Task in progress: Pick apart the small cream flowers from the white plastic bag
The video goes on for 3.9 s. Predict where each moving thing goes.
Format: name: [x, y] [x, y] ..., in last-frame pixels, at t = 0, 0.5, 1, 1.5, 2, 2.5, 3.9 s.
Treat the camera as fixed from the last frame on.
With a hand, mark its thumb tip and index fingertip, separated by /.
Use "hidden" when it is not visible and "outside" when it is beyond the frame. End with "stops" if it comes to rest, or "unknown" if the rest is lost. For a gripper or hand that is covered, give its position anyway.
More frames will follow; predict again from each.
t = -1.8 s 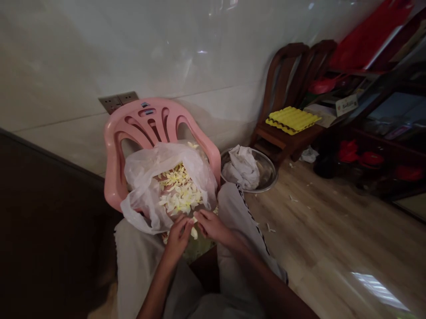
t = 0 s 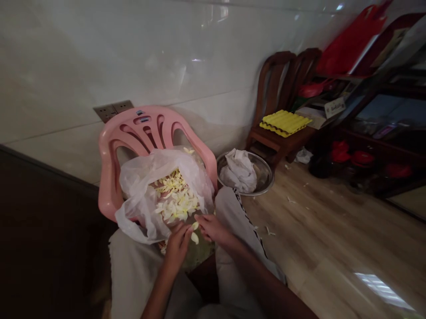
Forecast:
right hand: [193, 214]/[200, 226] [194, 212]/[196, 221] [193, 217]/[193, 217] [193, 218]/[192, 218] [193, 219]/[192, 220] [192, 220]/[192, 221] [192, 220]/[194, 223]

